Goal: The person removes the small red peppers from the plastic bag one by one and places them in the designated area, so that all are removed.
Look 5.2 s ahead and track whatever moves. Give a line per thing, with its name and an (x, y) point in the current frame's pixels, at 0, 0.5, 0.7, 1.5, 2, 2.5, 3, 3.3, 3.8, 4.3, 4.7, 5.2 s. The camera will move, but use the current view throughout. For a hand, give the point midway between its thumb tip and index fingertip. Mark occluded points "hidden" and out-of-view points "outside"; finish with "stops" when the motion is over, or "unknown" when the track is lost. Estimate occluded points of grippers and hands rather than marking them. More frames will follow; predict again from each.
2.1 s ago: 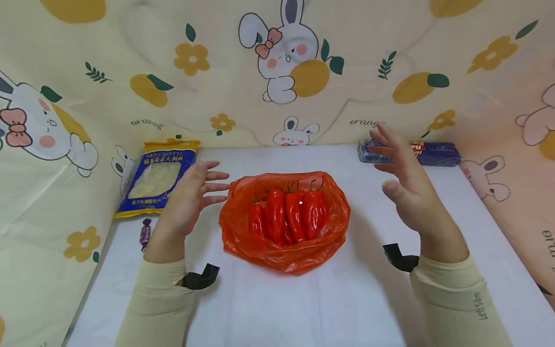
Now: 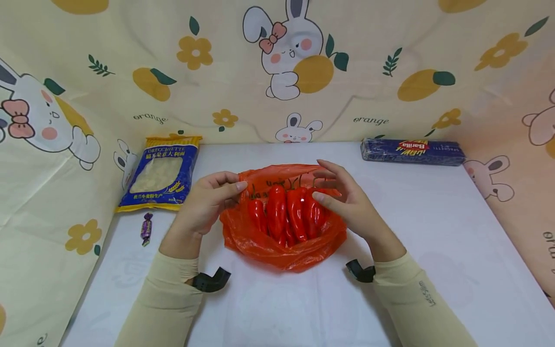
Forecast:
small red pepper: (315, 211) (315, 211) (313, 208) (313, 211) (315, 212) (322, 200) (348, 198) (362, 201) (368, 215) (358, 223) (354, 223) (353, 219)
right hand: (322, 179) (316, 187) (313, 197) (314, 199) (316, 194) (327, 184) (349, 182) (367, 184) (371, 197) (359, 205) (359, 204) (374, 189)

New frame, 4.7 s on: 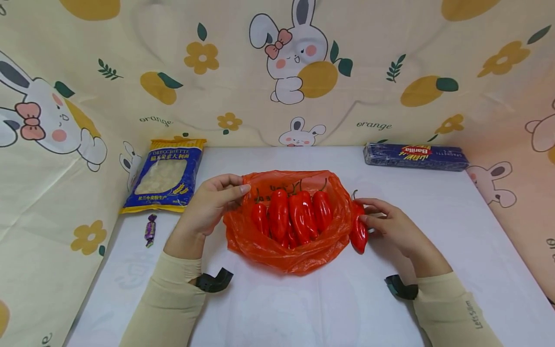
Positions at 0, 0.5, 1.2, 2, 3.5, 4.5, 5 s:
small red pepper: (300, 217) (300, 217) (300, 217) (300, 217) (304, 219) (333, 212) (362, 211)
right hand: (362, 208) (377, 193) (351, 190) (302, 208) (305, 206) (339, 201) (369, 198)

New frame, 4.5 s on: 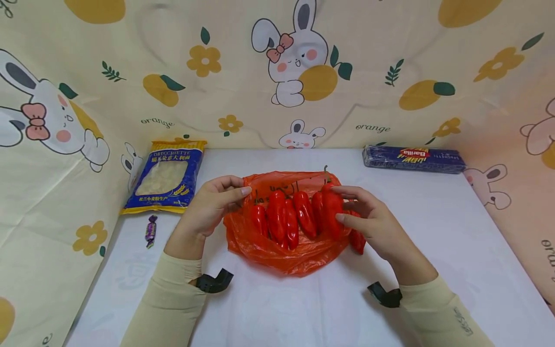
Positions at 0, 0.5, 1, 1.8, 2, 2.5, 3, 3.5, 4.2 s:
small red pepper: (333, 212) (361, 211) (377, 221) (373, 227) stops
right hand: (339, 202) (368, 199) (382, 206) (377, 213) (380, 212) (392, 203) (380, 204) (346, 210) (288, 206)

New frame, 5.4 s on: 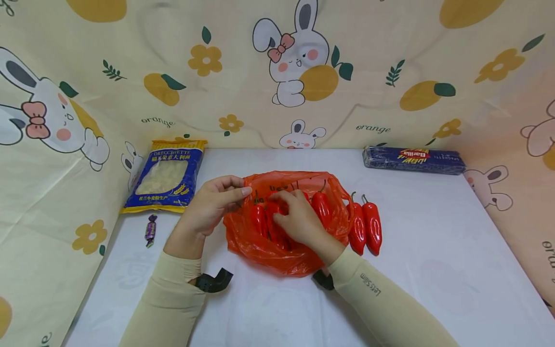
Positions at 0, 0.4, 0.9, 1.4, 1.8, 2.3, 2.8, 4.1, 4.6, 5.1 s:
small red pepper: (274, 216) (278, 218) (276, 216) (279, 217) (290, 217) (307, 213) (330, 210) (392, 223) (388, 226) (389, 227)
right hand: (277, 207) (281, 206) (276, 209) (278, 206) (290, 199) (312, 199) (336, 196) (395, 207) stops

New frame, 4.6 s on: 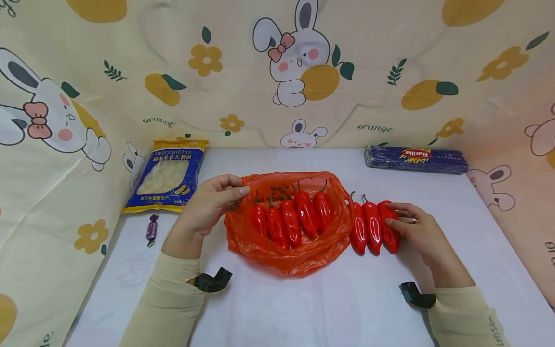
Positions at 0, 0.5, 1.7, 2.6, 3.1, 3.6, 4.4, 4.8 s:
right hand: (392, 211) (395, 208) (332, 202) (265, 207) (261, 217) (260, 215) (268, 205) (257, 215)

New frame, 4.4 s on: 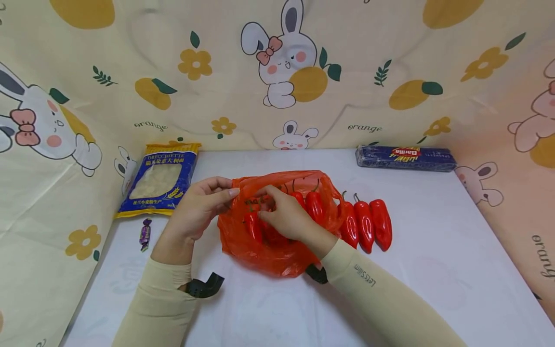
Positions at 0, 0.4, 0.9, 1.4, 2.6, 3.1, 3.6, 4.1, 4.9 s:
small red pepper: (253, 227) (249, 218) (246, 218) (248, 214) (287, 223) (314, 220) (345, 214) (389, 208) (401, 218)
right hand: (260, 206) (250, 216) (248, 227) (251, 216) (290, 210) (319, 208) (352, 203) (397, 195) (408, 204)

